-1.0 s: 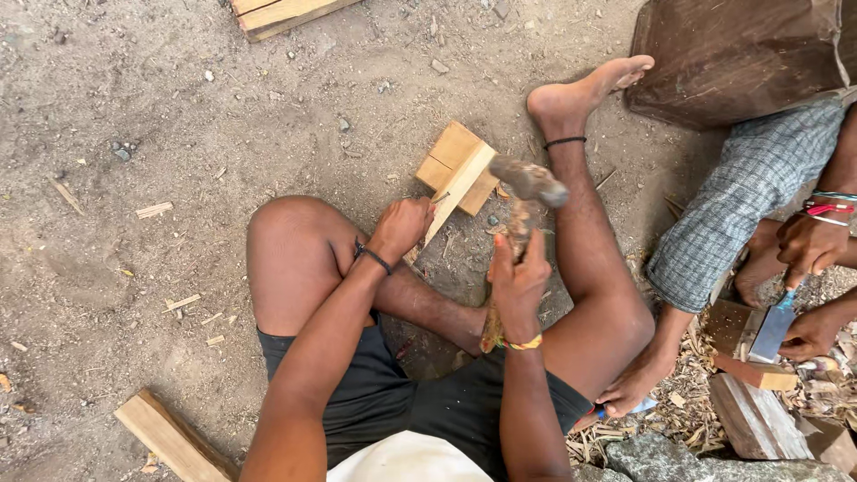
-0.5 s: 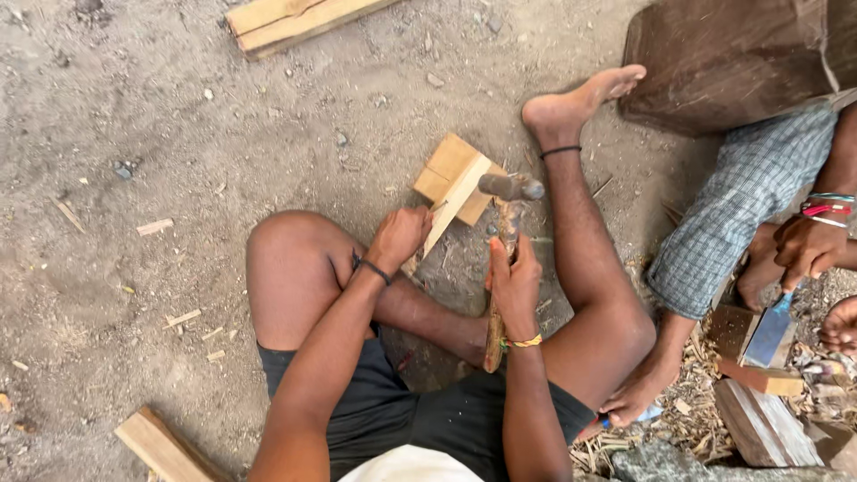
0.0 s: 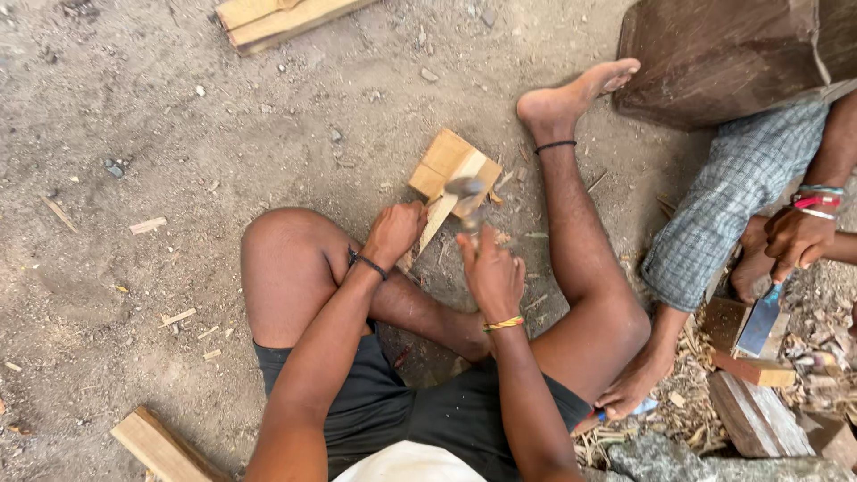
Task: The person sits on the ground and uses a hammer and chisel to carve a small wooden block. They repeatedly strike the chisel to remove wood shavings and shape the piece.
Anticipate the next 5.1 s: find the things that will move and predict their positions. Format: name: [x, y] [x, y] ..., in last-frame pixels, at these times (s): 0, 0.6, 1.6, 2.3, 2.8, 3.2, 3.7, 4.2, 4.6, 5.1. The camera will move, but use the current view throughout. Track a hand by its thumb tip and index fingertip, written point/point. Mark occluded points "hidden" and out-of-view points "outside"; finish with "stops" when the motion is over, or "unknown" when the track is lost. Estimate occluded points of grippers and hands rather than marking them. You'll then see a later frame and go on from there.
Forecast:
hammer with wooden handle: [473, 230] [522, 226] [511, 235] [466, 233] [520, 233] [477, 236] [518, 245] [493, 247] [495, 246] [515, 243]
left hand: [427, 211]/[416, 217] [429, 207]/[417, 215] [429, 209]/[421, 216] [428, 214]/[418, 221] [428, 217]/[415, 225] [429, 220]/[418, 225] [424, 222]/[417, 227] stops
right hand: [468, 236]/[491, 229] [500, 231]/[507, 234] [495, 244]/[498, 249] [465, 245]/[483, 235] [500, 243]/[504, 251] [468, 248]/[488, 237] [502, 257]/[507, 263] [483, 255]/[498, 244] [483, 256]/[498, 252] [498, 252]/[501, 255]

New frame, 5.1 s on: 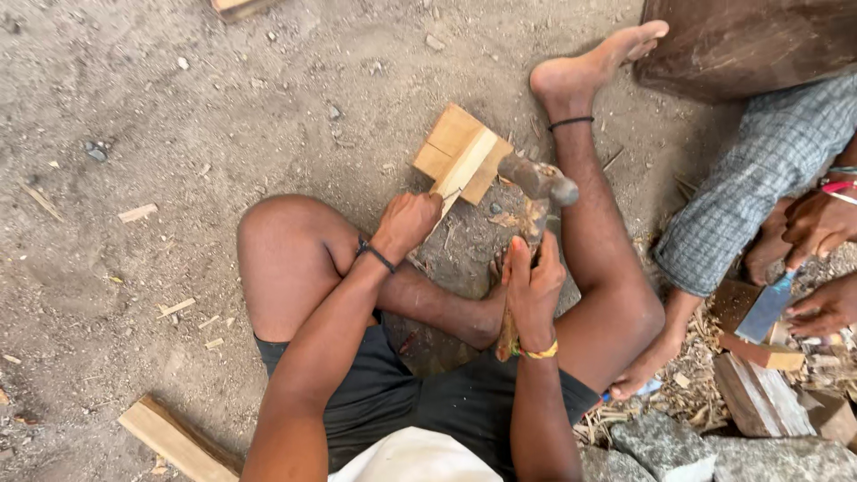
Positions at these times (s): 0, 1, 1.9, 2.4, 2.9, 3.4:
hammer with wooden handle: [533, 228] [506, 219] [492, 221] [547, 220] [526, 219] [501, 212]
right hand: [515, 237]/[517, 240] [493, 230]/[508, 224] [485, 229]/[503, 224] [531, 229]/[529, 236] [509, 220]/[516, 221] [490, 222]/[509, 223]

